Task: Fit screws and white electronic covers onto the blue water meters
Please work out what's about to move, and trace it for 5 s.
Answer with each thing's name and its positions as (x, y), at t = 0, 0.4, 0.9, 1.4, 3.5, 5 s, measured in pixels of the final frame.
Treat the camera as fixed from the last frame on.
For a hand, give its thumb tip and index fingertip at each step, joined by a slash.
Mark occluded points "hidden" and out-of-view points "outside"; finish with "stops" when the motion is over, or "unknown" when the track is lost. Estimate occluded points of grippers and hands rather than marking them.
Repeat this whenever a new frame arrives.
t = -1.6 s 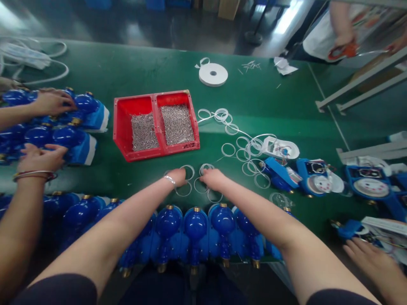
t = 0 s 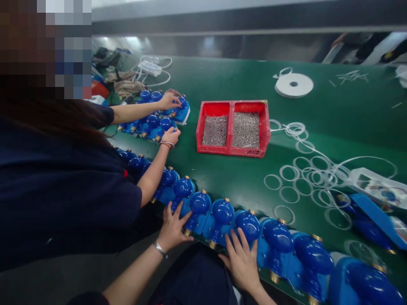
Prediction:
blue water meter: (182, 194) (182, 193) (186, 180) (190, 161) stops
blue water meter: (199, 209) (198, 209) (203, 194) (208, 168) stops
blue water meter: (221, 219) (220, 218) (221, 214) (227, 175) (230, 172) (230, 172)
blue water meter: (246, 230) (247, 224) (248, 218) (251, 175) stops
blue water meter: (277, 246) (277, 246) (277, 246) (277, 246) (187, 202) (202, 212)
blue water meter with dial: (375, 222) (375, 222) (375, 222) (375, 222) (375, 222) (328, 285)
left hand: (191, 240)/(191, 212) (194, 236)/(191, 212) (202, 219)/(197, 198) (207, 190)/(202, 172) (186, 207)/(175, 187) (324, 262)/(318, 256)
right hand: (222, 251)/(223, 237) (224, 243)/(226, 233) (215, 242)/(220, 223) (227, 198)/(229, 182) (313, 221)/(313, 209) unknown

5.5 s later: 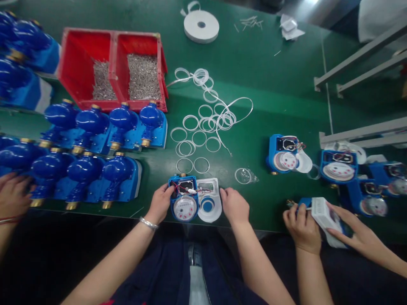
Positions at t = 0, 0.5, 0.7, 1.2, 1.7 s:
blue water meter with dial: (184, 199) (182, 191) stops
white meter cover with blue lid: (209, 200) (200, 195) (200, 195) (200, 195) (204, 199)
white sealing ring: (202, 165) (217, 177) (186, 204) stops
left hand: (177, 184)/(179, 184) (173, 192)/(172, 188) (176, 196)/(180, 193) stops
right hand: (232, 189)/(232, 190) (220, 174)/(218, 169) (260, 211)/(251, 203) (281, 225)/(278, 218) (212, 204)/(208, 200)

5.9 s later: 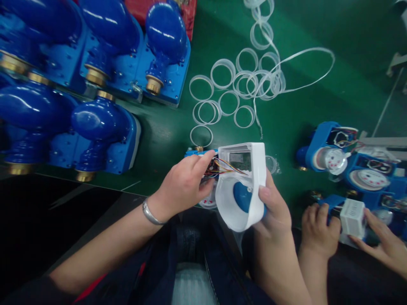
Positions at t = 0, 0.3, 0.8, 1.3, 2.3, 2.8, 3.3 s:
blue water meter with dial: (205, 180) (207, 180) (205, 179) (197, 180) (200, 174) (202, 243) (155, 236)
white meter cover with blue lid: hidden (239, 182) (231, 184) (213, 176) (212, 169) (203, 211) (157, 203)
left hand: (211, 177)/(215, 154) (219, 172)/(218, 156) (209, 167)/(205, 169) (206, 160)/(207, 166) (208, 171)/(197, 147) unknown

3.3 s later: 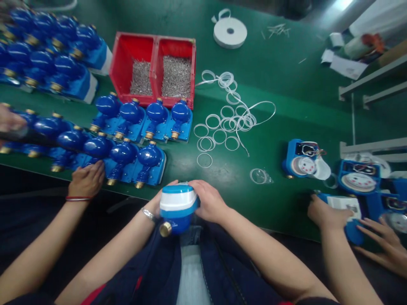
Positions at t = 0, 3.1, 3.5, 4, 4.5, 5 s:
blue water meter with dial: (177, 216) (172, 172) stops
blue water meter with dial: (301, 159) (235, 175) (219, 179) stops
white meter cover with blue lid: (322, 168) (322, 168) (322, 168) (322, 168) (322, 168) (238, 175)
white sealing ring: hidden (205, 182) (212, 193) (221, 188) stops
left hand: (179, 182)/(185, 192) (205, 192)/(209, 188) (212, 204)/(220, 201) (221, 183)/(219, 180) stops
right hand: (194, 204)/(188, 182) (260, 193)/(261, 188) (228, 196)/(232, 186) (232, 186)/(226, 185) (230, 182)/(224, 187) (249, 175)/(244, 166)

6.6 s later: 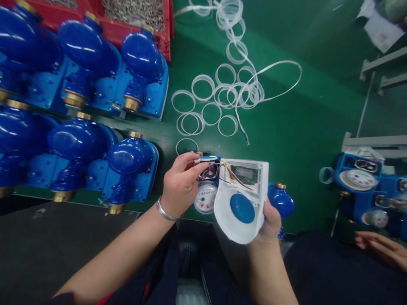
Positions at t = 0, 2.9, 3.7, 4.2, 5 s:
blue water meter with dial: (206, 184) (201, 192) (190, 183) (193, 182) (188, 182)
white meter cover with blue lid: (241, 199) (217, 180) (211, 176) (213, 174) (209, 175)
left hand: (194, 168)/(207, 165) (206, 162)/(208, 170) (191, 172)/(194, 153) (190, 164)/(194, 156) (191, 168)/(197, 150)
right hand: (262, 201)/(252, 181) (208, 192)/(222, 162) (198, 193)/(210, 166) (201, 191)/(213, 166) (198, 191)/(209, 167)

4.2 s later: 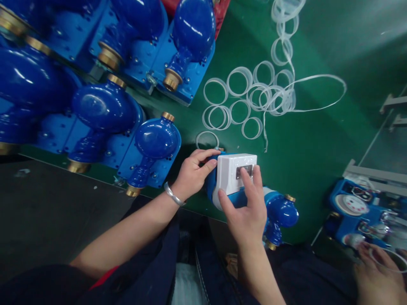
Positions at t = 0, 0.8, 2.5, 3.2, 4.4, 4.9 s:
blue water meter with dial: (214, 180) (209, 179) (214, 211) (191, 173) hidden (202, 171)
white meter cover with blue lid: (236, 176) (231, 176) (233, 188) hidden hidden hidden
blue water meter with white cover: (280, 216) (280, 216) (280, 216) (277, 226) (213, 185) (213, 185)
blue water meter with dial and open cover: (351, 199) (351, 199) (351, 199) (351, 199) (359, 198) (313, 192)
left hand: (216, 161)/(220, 153) (216, 165)/(223, 148) (216, 201)/(209, 208) (199, 210)/(211, 189) unknown
right hand: (222, 191)/(241, 169) (218, 190)/(236, 170) (225, 225)/(235, 195) (297, 215)/(297, 204) (363, 204)/(382, 204) (321, 205)/(332, 200)

